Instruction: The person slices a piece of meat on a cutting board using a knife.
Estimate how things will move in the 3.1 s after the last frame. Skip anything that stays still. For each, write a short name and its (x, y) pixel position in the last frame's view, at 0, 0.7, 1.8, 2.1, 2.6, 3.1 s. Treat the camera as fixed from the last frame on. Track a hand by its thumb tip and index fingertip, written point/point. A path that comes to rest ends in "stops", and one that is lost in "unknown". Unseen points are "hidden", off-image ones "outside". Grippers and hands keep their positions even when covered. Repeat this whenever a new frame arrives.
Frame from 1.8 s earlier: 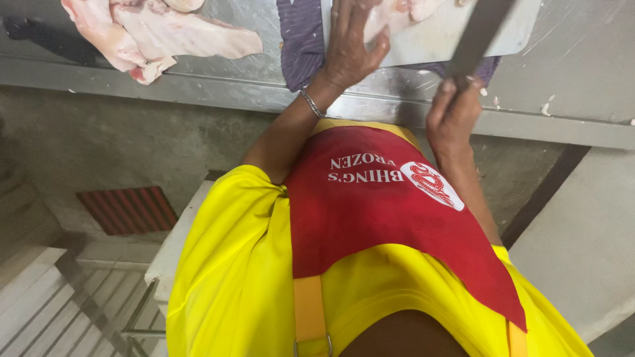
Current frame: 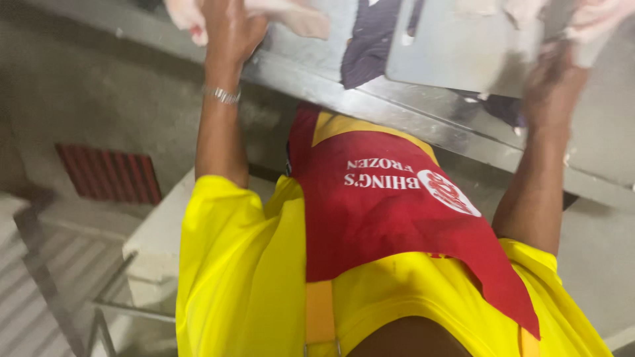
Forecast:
long steel knife: (554, 25) (578, 72) (526, 34) (548, 76) (513, 60) (483, 46)
long flat slab of pale meat: (278, 12) (492, 35) (485, 39) (482, 41) (461, 42) (460, 43)
left hand: (257, 23)/outside (474, 43)/(465, 9) unknown
right hand: (551, 63)/(554, 48) (570, 103)/(567, 108) (522, 55)/(540, 38) (536, 126)/(545, 127) (497, 41)/(503, 38) (486, 79)/(496, 65)

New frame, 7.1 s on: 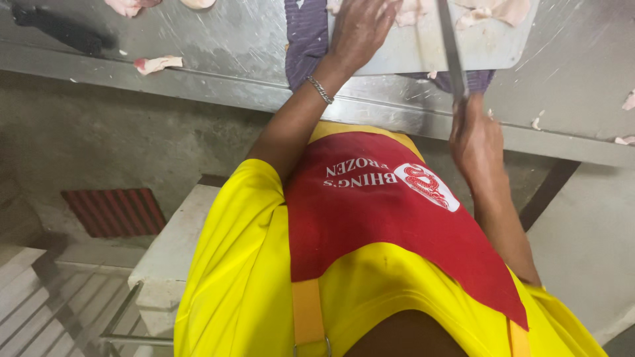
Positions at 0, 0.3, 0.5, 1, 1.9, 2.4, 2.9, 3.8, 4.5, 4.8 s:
long steel knife: (451, 50) (430, 21) (437, 11) (424, 21) (472, 39) (466, 46) (478, 56) (449, 64) (416, 54) (422, 40)
long flat slab of pale meat: (407, 10) (408, 11) (407, 10) (401, 15) (389, 24) (383, 28) (419, 29) (407, 33) (382, 43) (386, 44)
left hand: (396, 8)/outside (400, 7)/(392, 11) (394, 15)/(391, 7) (389, 19)/(397, 8) unknown
right hand: (456, 103)/(467, 95) (430, 60)/(447, 35) (434, 31)/(442, 19) (428, 53)/(439, 34) (468, 74)/(472, 75) (460, 80)/(465, 74) (466, 92)/(468, 86) (451, 111)/(455, 113) (442, 87)/(453, 92) (458, 67)/(476, 74)

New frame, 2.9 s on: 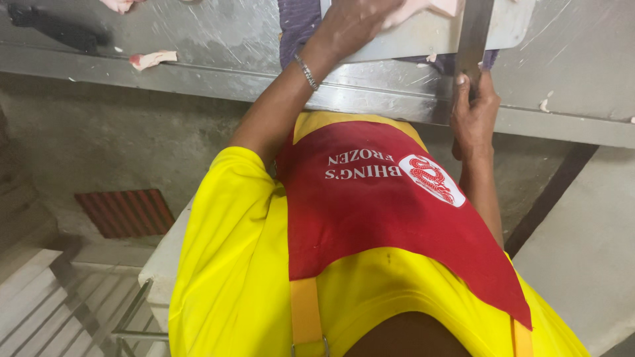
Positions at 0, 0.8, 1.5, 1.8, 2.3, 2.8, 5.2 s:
long steel knife: (474, 35) (445, 45) (409, 36) (415, 20) (419, 39) (423, 50) (442, 65)
long flat slab of pale meat: (412, 9) (400, 14) (373, 25) (377, 25) (376, 31) (377, 33) hidden
left hand: (378, 21)/(394, 6) (389, 8)/(377, 6) (365, 26)/(359, 4) (365, 27)/(358, 4) (360, 31)/(361, 2) (363, 30)/(362, 6) (380, 37)/(385, 29)
right hand: (462, 74)/(465, 68) (448, 96)/(453, 98) (437, 71)/(450, 76) (454, 47)/(473, 55) (463, 80)/(482, 79) (462, 98)/(478, 98) (455, 113)/(461, 111)

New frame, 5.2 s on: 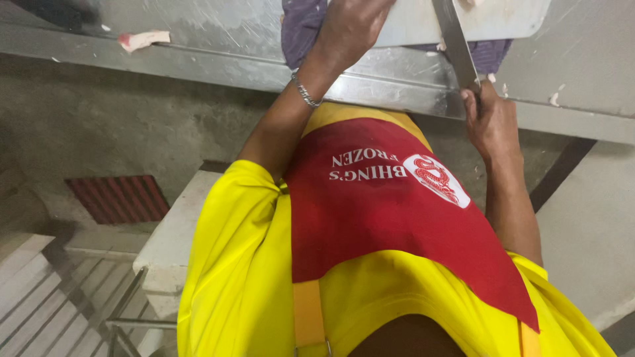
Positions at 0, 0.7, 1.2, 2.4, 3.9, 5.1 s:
long steel knife: (453, 40) (428, 45) (402, 21) (422, 2) (445, 13) (604, 236)
long flat slab of pale meat: hidden hidden (398, 3) (397, 6) outside outside
small scrap of fat: hidden hidden hidden hidden (402, 8) outside
left hand: (387, 9)/outside (388, 27)/(399, 6) (383, 40)/(388, 28) (384, 41)/(392, 23) (385, 22)/(389, 6) outside
right hand: (467, 92)/(473, 91) (456, 107)/(466, 103) (438, 67)/(441, 53) (437, 12)/outside (483, 62)/(493, 62) (538, 228)/(532, 222)

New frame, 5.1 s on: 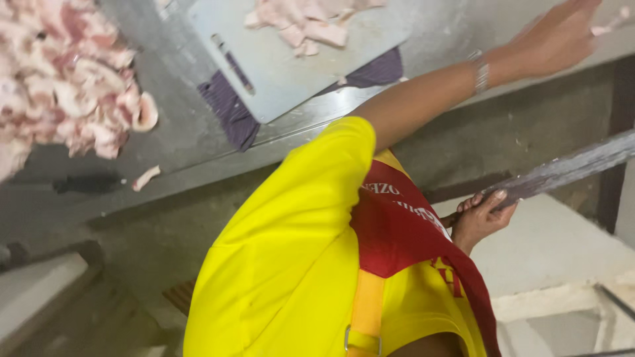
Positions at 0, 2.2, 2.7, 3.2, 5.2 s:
long steel knife: (566, 171) (377, 34) (387, 22) (382, 32) (315, 45)
fatty pink and red chunk of meat: hidden (217, 59) (295, 35) (293, 48) (284, 75)
left hand: (581, 35)/(590, 15) (192, 33)/(210, 37) (293, 26)/(297, 28) (273, 50)/(275, 53) (280, 71)/(279, 72)
right hand: (501, 190)/(495, 186) (392, 86)/(391, 100) (401, 69)/(403, 83) (398, 78)/(401, 87) (318, 50)/(314, 35)

